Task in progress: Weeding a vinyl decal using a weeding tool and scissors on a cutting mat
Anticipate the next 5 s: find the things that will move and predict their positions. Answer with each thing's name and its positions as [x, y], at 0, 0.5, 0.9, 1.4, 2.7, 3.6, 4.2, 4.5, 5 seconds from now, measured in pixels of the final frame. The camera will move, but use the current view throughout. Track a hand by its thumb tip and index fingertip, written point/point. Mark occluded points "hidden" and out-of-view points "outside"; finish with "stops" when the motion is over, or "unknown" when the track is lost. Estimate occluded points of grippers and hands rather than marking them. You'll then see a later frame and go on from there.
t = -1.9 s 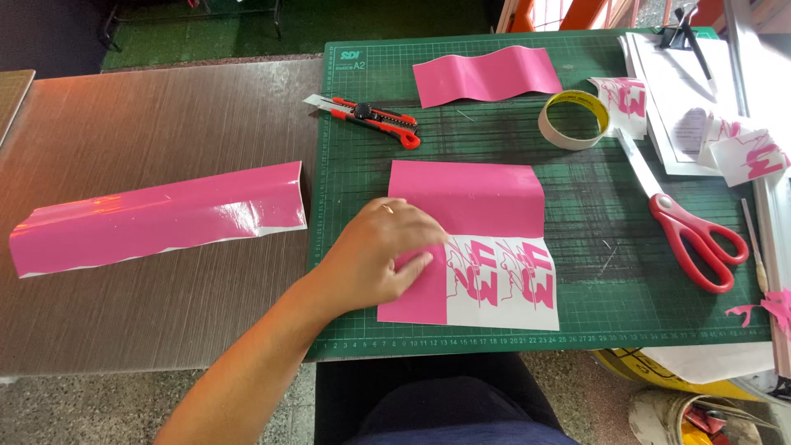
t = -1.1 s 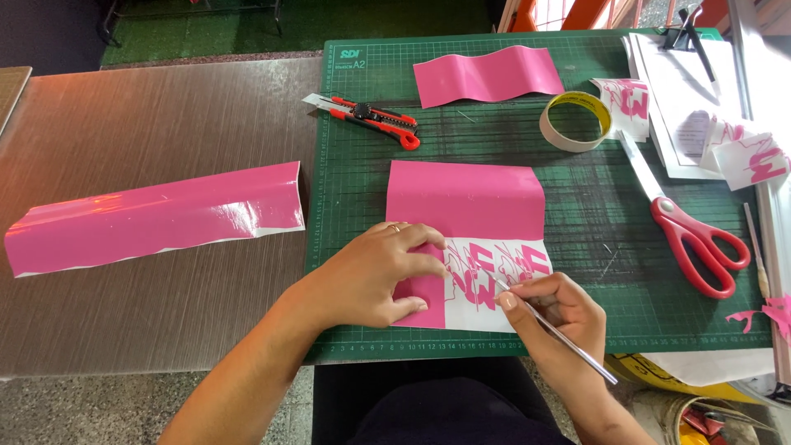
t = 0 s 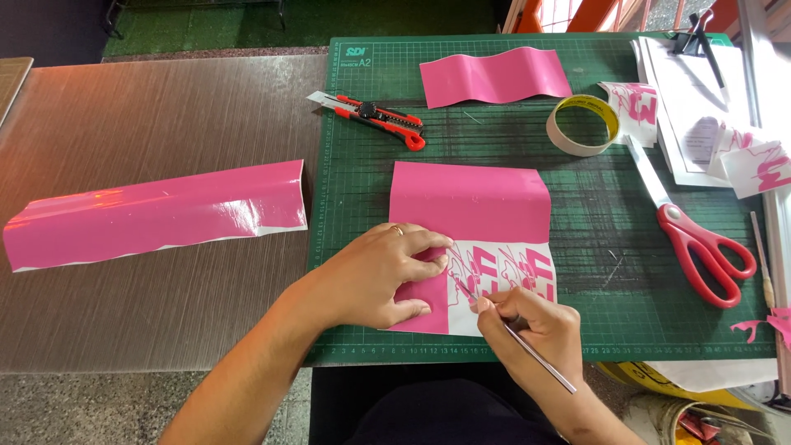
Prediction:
metal weeding hook tool: [519, 340] [522, 340] [536, 345] [526, 340] [537, 345] [534, 344] [562, 348] [553, 342] [548, 337]
left hand: [428, 312]/[437, 278] [428, 312]/[435, 279] [427, 313]/[435, 280] [428, 313]/[437, 278] [428, 315]/[449, 284] [432, 315]/[446, 288] [431, 311]/[466, 281] [432, 315]/[464, 290] [465, 292]/[461, 293]
right hand: [481, 305]/[503, 338] [482, 305]/[496, 331] [489, 305]/[505, 334] [485, 307]/[505, 335] [492, 308]/[508, 332] [492, 308]/[505, 334] [508, 310]/[526, 332] [505, 307]/[523, 329] [503, 305]/[518, 326]

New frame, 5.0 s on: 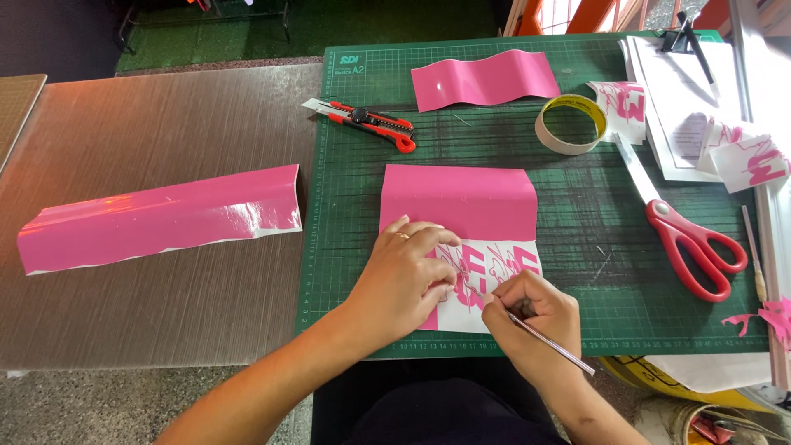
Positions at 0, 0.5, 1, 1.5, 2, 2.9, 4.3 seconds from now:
metal weeding hook tool: [531, 331] [532, 333] [536, 332] [535, 331] [553, 315] [608, 331] hidden
small pink vinyl scrap: hidden hidden hidden hidden [479, 298] [526, 304] hidden
left hand: [452, 288]/[449, 290] [434, 278]/[430, 281] [439, 272]/[433, 276] [437, 272]/[430, 274] [457, 297]/[470, 299] [481, 310]/[522, 303] [461, 328]/[465, 276]
right hand: [489, 300]/[502, 320] [488, 302]/[503, 320] [490, 300]/[505, 318] [490, 300]/[506, 319] [488, 313]/[510, 316] [537, 311]/[592, 336] unknown

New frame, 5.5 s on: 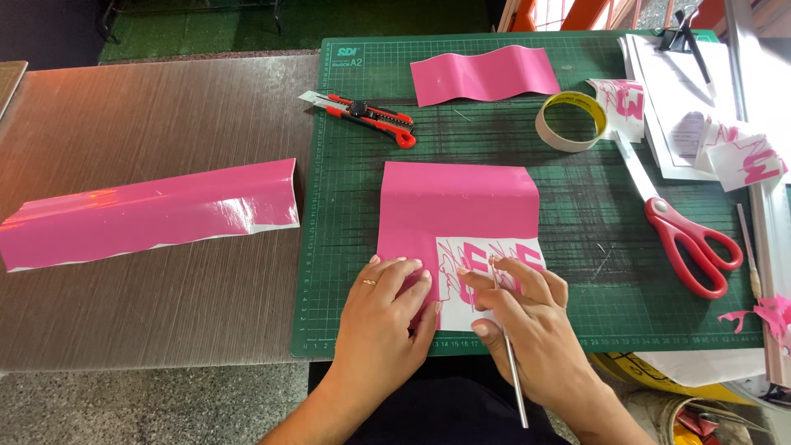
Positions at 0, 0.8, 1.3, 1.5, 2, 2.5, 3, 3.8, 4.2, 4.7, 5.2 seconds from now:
metal weeding hook tool: [507, 342] [506, 343] [533, 376] [558, 367] [549, 346] [536, 340] [535, 338] [540, 340] [538, 339] [538, 338] [651, 379]
right hand: [478, 320]/[474, 305] [462, 348]/[465, 286] [494, 375]/[485, 334] [557, 357]/[509, 318] [499, 311]/[520, 329] [490, 306]/[510, 328] [491, 303]/[509, 328] [495, 305]/[512, 327] [494, 304]/[515, 328] [497, 302]/[514, 322] [626, 338]/[642, 326]

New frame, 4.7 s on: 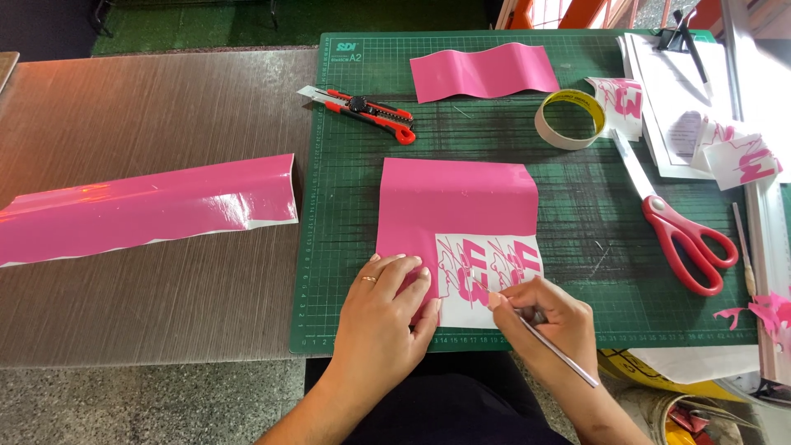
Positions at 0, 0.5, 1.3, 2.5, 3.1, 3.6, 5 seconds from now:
pink vinyl sheet with 43 decals: [457, 242] [459, 243] [478, 239] [477, 236] [477, 236] [473, 238] [452, 239]
metal weeding hook tool: [536, 335] [648, 375] [517, 290] [507, 300] [496, 308] [542, 282] [544, 305]
left hand: [436, 297]/[427, 273] [436, 297]/[428, 274] [434, 286]/[419, 227] [429, 294]/[450, 237] [430, 295]/[453, 241] [432, 290]/[435, 248] [444, 322]/[438, 280]
right hand: [495, 299]/[512, 319] [623, 334]/[638, 323] [499, 279]/[503, 287] [487, 290]/[491, 297] [480, 295]/[487, 304] [508, 292]/[516, 271] [513, 311]/[520, 314]

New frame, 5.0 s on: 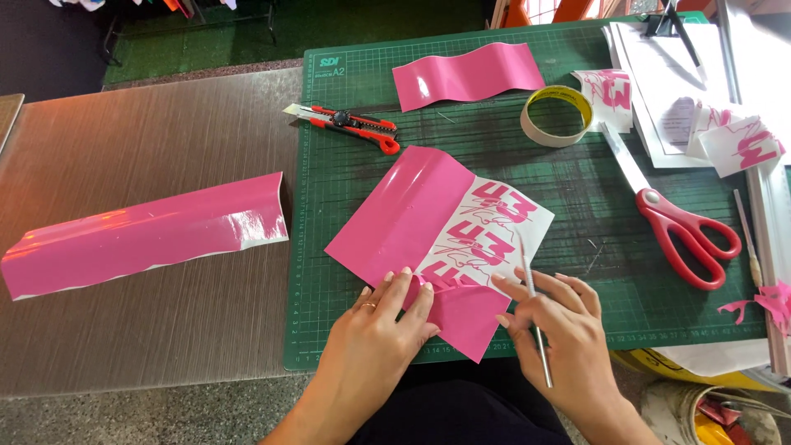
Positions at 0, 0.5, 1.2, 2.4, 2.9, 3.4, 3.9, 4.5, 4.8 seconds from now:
metal weeding hook tool: [534, 310] [522, 317] [553, 320] [544, 285] [544, 284] [543, 283] [544, 282] [546, 259] [547, 259]
left hand: [437, 331]/[428, 289] [428, 337]/[422, 299] [426, 334]/[418, 304] [432, 323]/[440, 296] [488, 387]/[467, 325] [487, 382]/[480, 325] [487, 371]/[473, 329] [477, 375]/[465, 341] [478, 381]/[464, 343]
right hand: [503, 317]/[510, 320] [511, 316]/[493, 302] [503, 323]/[545, 350] [488, 321]/[508, 284] [492, 321]/[506, 277] [489, 321]/[504, 276] [492, 317]/[517, 299] [500, 291]/[508, 263] [500, 291]/[507, 263]

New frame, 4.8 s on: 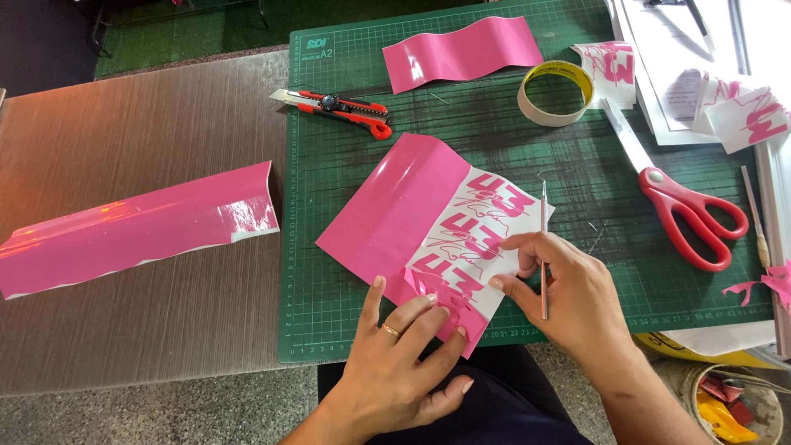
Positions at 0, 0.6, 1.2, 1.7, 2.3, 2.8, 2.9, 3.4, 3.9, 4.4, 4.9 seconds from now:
metal weeding hook tool: [545, 247] [545, 246] [544, 247] [545, 247] [544, 247] [545, 248] [545, 248] [547, 248] [570, 271] [516, 239] [509, 233]
left hand: [474, 375]/[460, 337] [464, 383]/[451, 341] [452, 388]/[442, 350] [434, 343]/[437, 340] [435, 338]/[441, 340] [422, 343]/[430, 346] [422, 344]/[430, 346] [431, 343]/[442, 334] stops
right hand: [498, 281]/[504, 252] [498, 283]/[527, 272] [499, 282]/[512, 260] [498, 283]/[510, 260] [497, 283]/[509, 259] [497, 283]/[513, 261] [497, 284]/[522, 270] [498, 280]/[507, 254] [564, 273]/[533, 221] [488, 252]/[489, 267] [470, 245]/[487, 268]

